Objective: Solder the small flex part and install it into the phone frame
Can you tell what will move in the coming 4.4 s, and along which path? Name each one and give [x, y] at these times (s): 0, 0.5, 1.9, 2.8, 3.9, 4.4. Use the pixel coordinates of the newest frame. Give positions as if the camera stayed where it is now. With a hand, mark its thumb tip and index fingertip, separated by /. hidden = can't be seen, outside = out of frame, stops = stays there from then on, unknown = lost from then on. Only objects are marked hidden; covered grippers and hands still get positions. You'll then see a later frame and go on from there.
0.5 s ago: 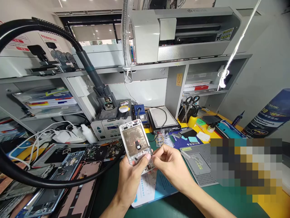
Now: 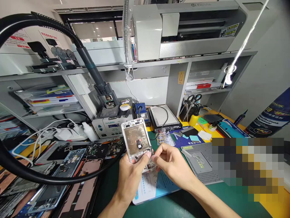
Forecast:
silver phone frame: [138, 144] [137, 144] [139, 144] [141, 144] [140, 146] [144, 150]
left hand: [151, 151]/[149, 149] [151, 150]/[147, 149] [150, 151]/[148, 150] [151, 153]/[149, 156] [149, 152]/[148, 153] [148, 155]/[153, 154]
right hand: [152, 156]/[157, 160] [152, 153]/[154, 157] [152, 153]/[152, 159] [150, 153]/[155, 161] [149, 153]/[151, 154] [152, 149]/[158, 160]

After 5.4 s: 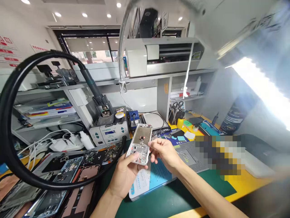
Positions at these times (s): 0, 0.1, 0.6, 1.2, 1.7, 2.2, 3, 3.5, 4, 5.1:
silver phone frame: [140, 144] [143, 142] [169, 142] [156, 143] [149, 144] [149, 145] [150, 143] [149, 143] [150, 142] [159, 142]
left hand: [140, 152]/[145, 147] [140, 151]/[145, 148] [157, 136]/[159, 137] [148, 136]/[152, 137] [147, 136]/[151, 136] unknown
right hand: [147, 143]/[151, 149] [149, 142]/[152, 150] [170, 145]/[168, 153] [157, 150]/[157, 148] [151, 150]/[153, 148] [151, 150]/[151, 145] [151, 149]/[152, 143] [150, 153]/[151, 148] [150, 152]/[151, 148] [159, 155]/[160, 152]

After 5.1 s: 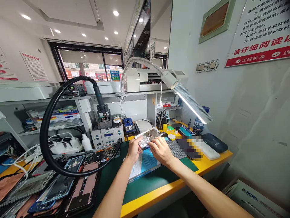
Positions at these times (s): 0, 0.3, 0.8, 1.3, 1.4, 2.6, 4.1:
silver phone frame: [148, 137] [147, 137] [144, 136] [137, 132] [137, 132] [141, 134] [144, 136]
right hand: [148, 146]/[148, 143] [146, 146]/[147, 143] [148, 143]/[149, 138] [169, 135]/[170, 133] [168, 135]/[170, 133] [162, 112]/[164, 111] [170, 147]/[171, 146]

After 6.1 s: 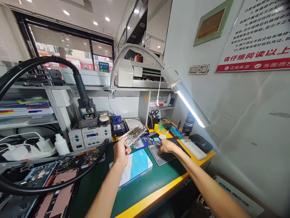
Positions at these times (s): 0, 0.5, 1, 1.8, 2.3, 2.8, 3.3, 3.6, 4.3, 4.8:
silver phone frame: hidden [132, 135] [132, 135] [136, 139] [136, 139] [145, 138] [140, 137] stops
long slim metal tool: [159, 145] [158, 143] [160, 144] [169, 148] [173, 152] [175, 132] [176, 129] [161, 140] [154, 145] [154, 146]

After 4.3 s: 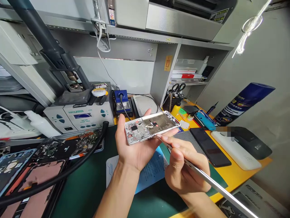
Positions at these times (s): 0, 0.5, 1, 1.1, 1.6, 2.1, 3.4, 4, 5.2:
long slim metal tool: [197, 170] [195, 169] [194, 170] [194, 171] [194, 172] [194, 173] [197, 171] [192, 172] [192, 172]
right hand: [173, 152]/[178, 145] [170, 149]/[174, 145] [172, 152]/[173, 146] [172, 152]/[173, 146] [172, 151]/[172, 147] [173, 151]/[172, 147] [175, 151]/[175, 147] [171, 151]/[170, 149] [172, 155]/[171, 151]

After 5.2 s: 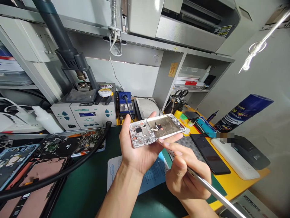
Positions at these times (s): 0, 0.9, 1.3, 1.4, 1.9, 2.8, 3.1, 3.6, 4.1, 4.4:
right hand: [177, 159]/[177, 155] [175, 156]/[177, 153] [177, 158]/[178, 154] [175, 158]/[176, 154] [173, 158]/[175, 155] [172, 160]/[172, 156] [172, 159]/[172, 156] [171, 160]/[170, 157] stops

